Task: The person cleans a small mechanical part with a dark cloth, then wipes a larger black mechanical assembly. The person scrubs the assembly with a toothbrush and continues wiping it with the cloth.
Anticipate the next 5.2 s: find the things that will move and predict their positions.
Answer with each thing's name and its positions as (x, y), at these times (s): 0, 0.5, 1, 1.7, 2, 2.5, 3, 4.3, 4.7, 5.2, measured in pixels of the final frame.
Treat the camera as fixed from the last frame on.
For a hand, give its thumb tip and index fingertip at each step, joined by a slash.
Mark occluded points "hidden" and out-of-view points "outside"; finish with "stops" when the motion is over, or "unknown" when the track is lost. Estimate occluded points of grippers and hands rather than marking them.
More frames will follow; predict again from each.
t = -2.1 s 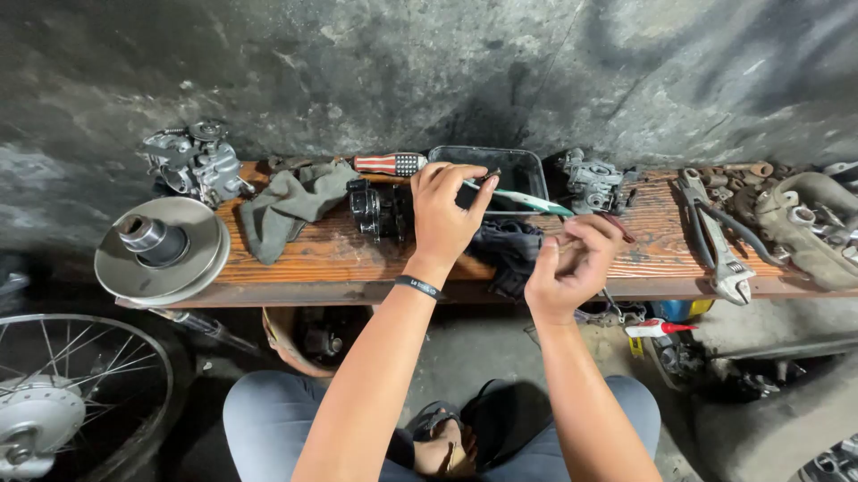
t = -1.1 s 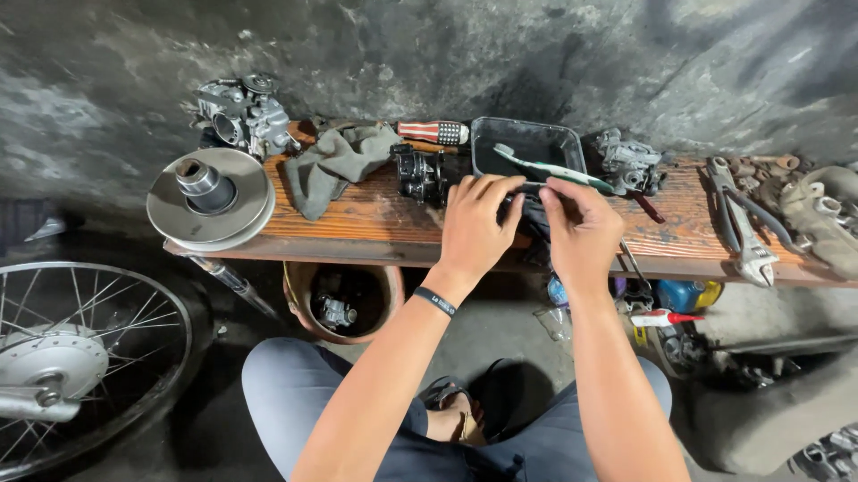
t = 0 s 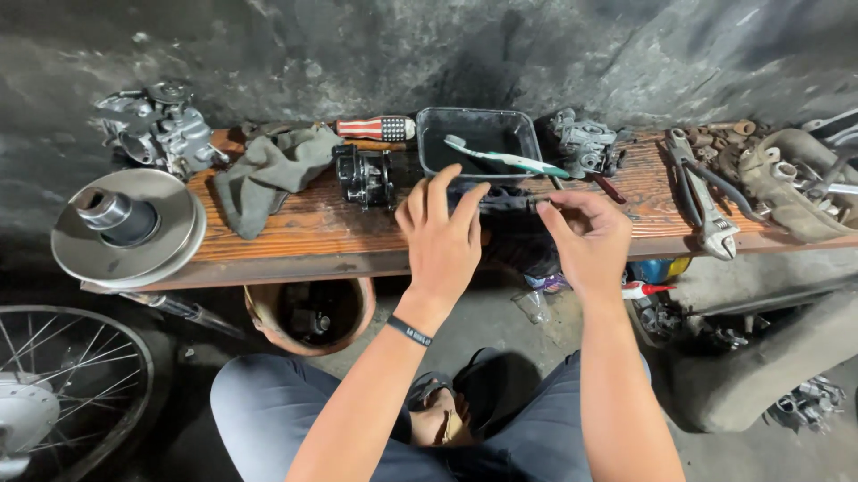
small metal part: (535, 204) (522, 216) (525, 216) (547, 208) (510, 202) (472, 216) (483, 205) (484, 206) (470, 207) (471, 210)
dark navy cloth: (507, 225) (493, 207) (495, 203) (510, 204) (496, 212) (482, 203) (525, 204) stops
grey-green rag: (268, 174) (268, 174) (268, 174) (268, 174) (268, 174) (268, 174) (268, 174) (268, 174) (268, 174) (270, 204)
left hand: (476, 202)/(485, 186) (519, 218)/(522, 214) (515, 224)/(524, 212) (532, 235)/(530, 212) (502, 241)/(504, 231) (422, 242)/(420, 222) (427, 229)/(423, 229) (445, 207)/(429, 188) (290, 190)/(273, 169) (227, 202)/(231, 189)
right hand: (544, 209)/(553, 199) (524, 229)/(529, 218) (523, 227)/(529, 219) (560, 205)/(567, 203) (514, 207)/(525, 204) (479, 214)/(490, 206) (492, 208)/(500, 202) (488, 212)/(497, 205) (480, 212)/(488, 207) (480, 214)/(488, 209)

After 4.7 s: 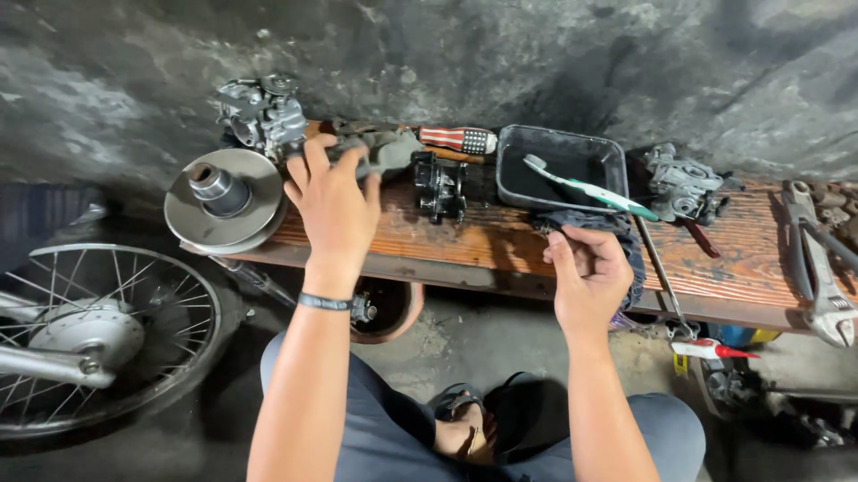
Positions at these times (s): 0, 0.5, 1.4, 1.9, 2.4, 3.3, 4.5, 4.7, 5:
small metal part: (547, 230) (547, 233) hidden hidden (586, 242) (570, 238) (518, 221) stops
grey-green rag: (371, 153) (357, 199) (562, 254) (555, 260) (559, 244) (546, 243) (560, 144) (569, 147) (571, 157)
left hand: (376, 183)/(365, 161) (329, 192)/(333, 179) (568, 222)/(550, 270) (564, 207)/(540, 260) (554, 213)/(572, 190) (569, 248)/(578, 226) (520, 232)/(517, 217) stops
right hand: (556, 238)/(566, 234) (556, 240)/(566, 236) (565, 251)/(568, 256) (577, 248)/(561, 254) (600, 243)/(577, 243) (550, 245)/(545, 230) (559, 102)/(550, 106) (580, 74)/(576, 133) (571, 77)/(575, 122)

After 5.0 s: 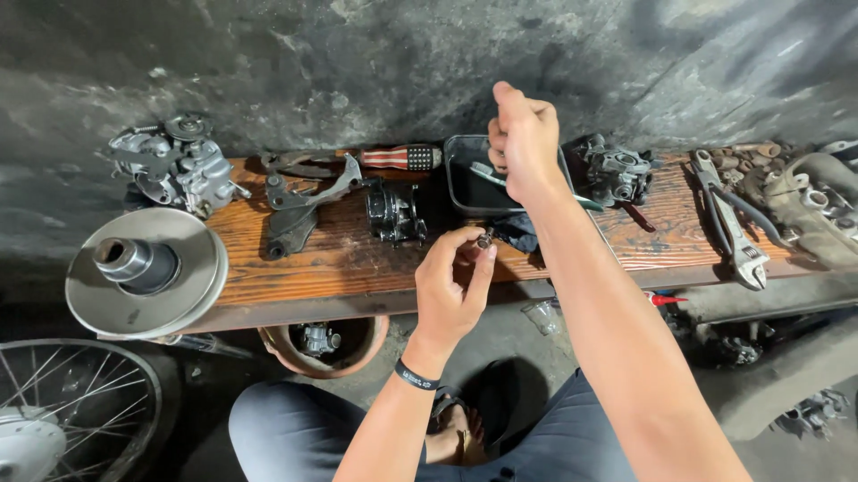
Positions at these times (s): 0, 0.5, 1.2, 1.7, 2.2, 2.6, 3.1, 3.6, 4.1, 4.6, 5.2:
small metal part: (484, 240) (485, 246) (502, 248) (510, 250) (516, 248) (512, 254) (519, 250) (520, 248) (526, 254) (519, 248) (512, 242)
grey-green rag: (523, 168) (530, 183) (539, 206) (534, 253) (551, 245) (533, 257) (540, 247) (536, 260) (541, 267) (540, 262) (531, 266)
left hand: (491, 252)/(480, 234) (493, 250)/(485, 238) (505, 256)/(494, 246) (503, 258)/(513, 255) (515, 256)/(513, 256) (505, 261)/(512, 258) (515, 255)/(515, 252) (511, 258)/(519, 250) (521, 262)/(529, 251) (508, 261)/(522, 277) (494, 253)/(514, 257)
right hand: (506, 87)/(518, 130) (499, 98)/(508, 141) (552, 199)/(540, 170) (515, 250)/(522, 241) (552, 235)/(556, 216) (516, 253)/(518, 244) (535, 237)/(524, 235) (521, 253)/(518, 246) (526, 259)/(524, 253) (524, 256)/(523, 250) (517, 260)/(515, 247)

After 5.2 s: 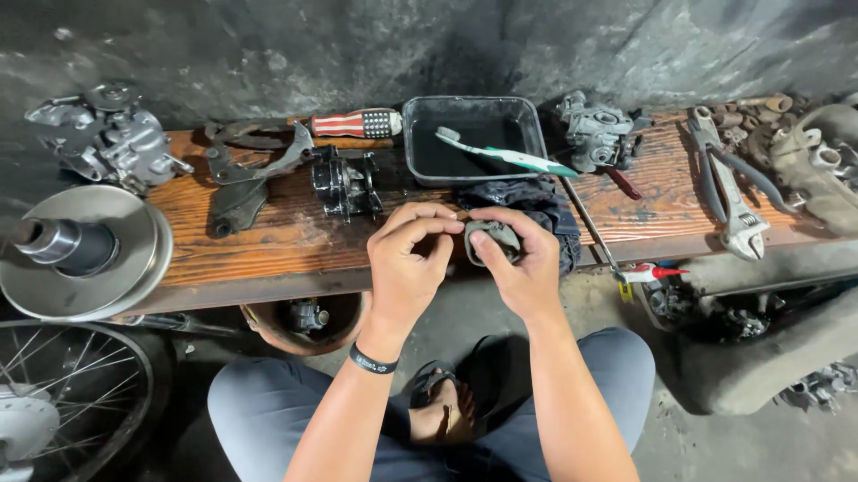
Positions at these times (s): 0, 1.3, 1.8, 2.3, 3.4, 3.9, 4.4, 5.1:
grey-green rag: (492, 241) (508, 229) (490, 230) (496, 234) (504, 229) (505, 246) stops
left hand: (445, 228)/(463, 233) (468, 237)/(462, 214) (472, 237)/(460, 221) (465, 234)/(455, 236) (461, 235)/(460, 225) (466, 236)/(466, 227) (469, 235)/(468, 226) (465, 244)/(467, 228)
right hand: (476, 235)/(474, 220) (507, 220)/(505, 210) (496, 226)/(484, 218) (485, 231)/(483, 220) (494, 221)/(499, 210) (467, 239)/(473, 227) stops

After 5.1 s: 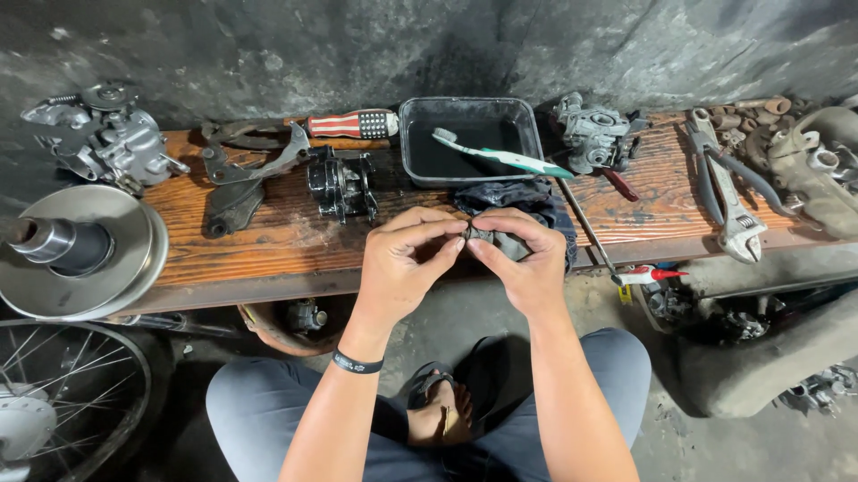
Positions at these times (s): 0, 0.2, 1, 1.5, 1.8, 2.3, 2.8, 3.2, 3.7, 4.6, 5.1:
small metal part: (468, 230) (470, 230) (468, 232) (471, 231) (472, 226) (472, 230) (470, 223) (467, 211) stops
grey-green rag: (504, 244) (506, 244) (504, 245) (504, 245) (507, 243) (507, 242) (505, 239) (495, 227) stops
left hand: (463, 245)/(465, 229) (467, 242)/(467, 224) (463, 240)/(467, 228) (467, 239)/(468, 228) (468, 234)/(465, 210) (466, 239)/(470, 225) (467, 234)/(470, 217) (467, 217)/(469, 208) (469, 223)/(466, 211) (471, 223)/(469, 211) (464, 219)/(466, 205)
right hand: (467, 243)/(475, 228) (469, 241)/(476, 227) (468, 239)/(474, 227) (472, 235)/(477, 227) (476, 234)/(482, 226) (475, 235)/(482, 227) (475, 231)/(480, 223) (470, 219)/(473, 214) (472, 222)/(477, 212) (478, 219)/(484, 210) (481, 215)/(481, 204)

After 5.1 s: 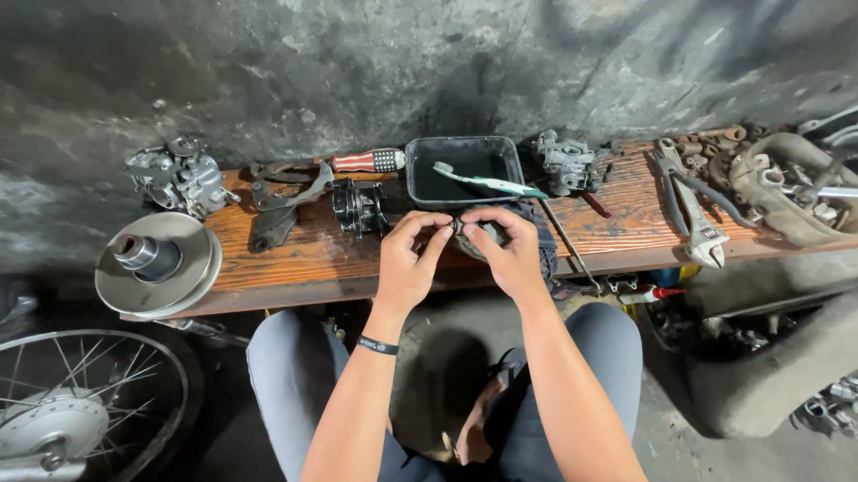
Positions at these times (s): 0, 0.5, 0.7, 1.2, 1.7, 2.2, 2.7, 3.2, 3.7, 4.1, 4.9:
small metal part: (456, 225) (452, 227) (451, 229) (435, 229) (450, 231) (458, 226) (458, 226) (458, 227) (457, 228) (455, 223) hidden
grey-green rag: (481, 237) (478, 240) (478, 239) (474, 242) (479, 240) (484, 238) (490, 223) (489, 226) (491, 226) (490, 238) (511, 223)
left hand: (450, 231)/(451, 221) (445, 231)/(446, 223) (455, 239)/(448, 220) (446, 233)/(442, 225) (457, 241)/(452, 222) (451, 231)/(460, 210) (451, 224)/(469, 209) (455, 231)/(461, 236) (456, 233)/(460, 227) (452, 229)/(464, 240) (440, 238)/(448, 227)
right hand: (466, 230)/(466, 222) (457, 238)/(460, 223) (462, 234)/(462, 225) (465, 234)/(463, 225) (472, 229)/(467, 220) (463, 230)/(469, 226) (473, 213)/(478, 211) (470, 225)/(477, 212) (478, 219)/(480, 209) (457, 234)/(461, 224) (494, 211)/(499, 205)

